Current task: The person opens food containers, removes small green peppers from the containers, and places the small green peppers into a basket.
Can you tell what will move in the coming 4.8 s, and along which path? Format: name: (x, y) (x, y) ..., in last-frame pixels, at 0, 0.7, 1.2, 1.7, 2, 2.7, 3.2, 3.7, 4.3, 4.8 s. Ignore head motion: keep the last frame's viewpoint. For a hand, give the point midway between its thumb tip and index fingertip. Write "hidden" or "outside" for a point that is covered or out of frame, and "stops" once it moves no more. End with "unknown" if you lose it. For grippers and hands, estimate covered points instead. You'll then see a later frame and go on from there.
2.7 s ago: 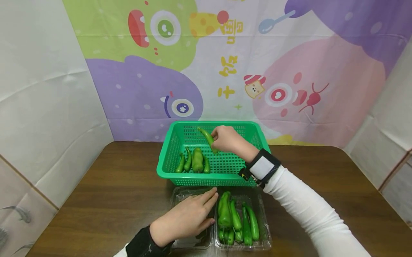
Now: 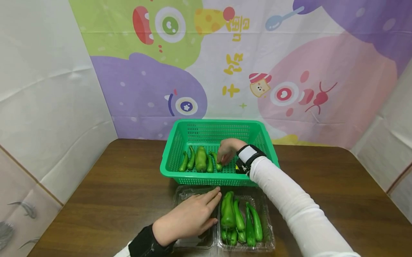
right hand: (214, 158) (213, 159) (213, 161) (213, 161) (213, 160) (215, 151) (221, 148) (228, 158) (244, 188) (251, 200)

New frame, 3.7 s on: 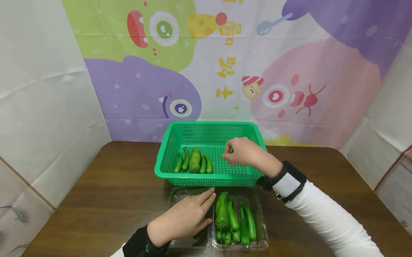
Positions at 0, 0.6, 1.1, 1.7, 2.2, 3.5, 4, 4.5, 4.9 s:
small green pepper: (251, 223) (251, 223) (251, 223) (251, 223) (251, 223) (249, 224) (249, 223) (248, 220) (247, 213)
right hand: (222, 158) (238, 187) (245, 200) (244, 202) (242, 206) (241, 212) (239, 209) (238, 207) (235, 202)

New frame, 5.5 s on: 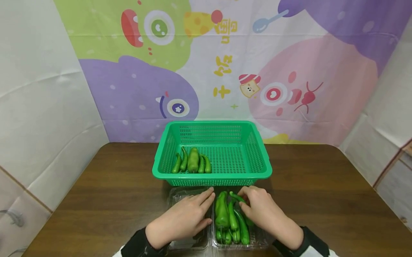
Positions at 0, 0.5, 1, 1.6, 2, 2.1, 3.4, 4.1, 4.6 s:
small green pepper: (245, 208) (245, 203) (243, 195) (233, 169) (226, 155) (225, 153) (212, 144) (212, 150) (214, 155)
right hand: (235, 198) (234, 193) (233, 183) (224, 159) (218, 147) (216, 145) (205, 139) (208, 144) (211, 148)

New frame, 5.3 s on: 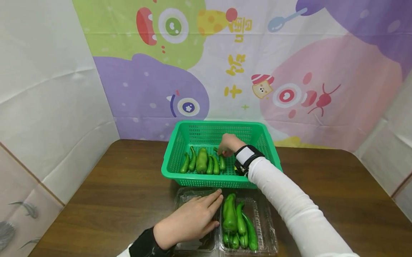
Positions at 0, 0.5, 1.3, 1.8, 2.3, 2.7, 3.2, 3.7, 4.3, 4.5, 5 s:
right hand: (218, 148) (217, 153) (217, 155) (218, 156) (220, 150) (225, 143) (233, 147) (239, 160) (243, 191) (244, 199) (245, 210)

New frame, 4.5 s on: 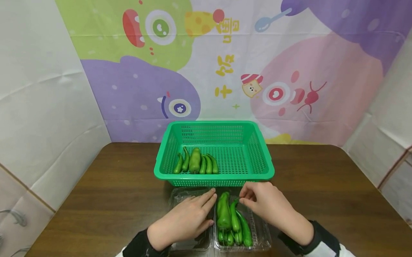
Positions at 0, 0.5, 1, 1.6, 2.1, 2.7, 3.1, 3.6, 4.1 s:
small green pepper: (246, 229) (246, 229) (246, 229) (246, 229) (246, 230) (246, 230) (245, 230) (247, 229) (249, 221)
right hand: (237, 198) (238, 208) (239, 210) (238, 209) (237, 213) (236, 213) (234, 211) (234, 211) (235, 205)

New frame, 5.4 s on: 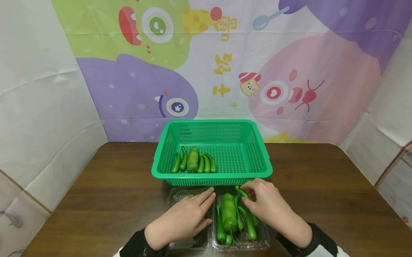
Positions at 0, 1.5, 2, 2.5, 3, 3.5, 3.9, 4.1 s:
small green pepper: (250, 206) (237, 173) (229, 158) (221, 148) (218, 145) (219, 147) (220, 150) (221, 154)
right hand: (237, 192) (225, 162) (218, 148) (210, 138) (208, 136) (214, 139) (215, 143) (217, 146)

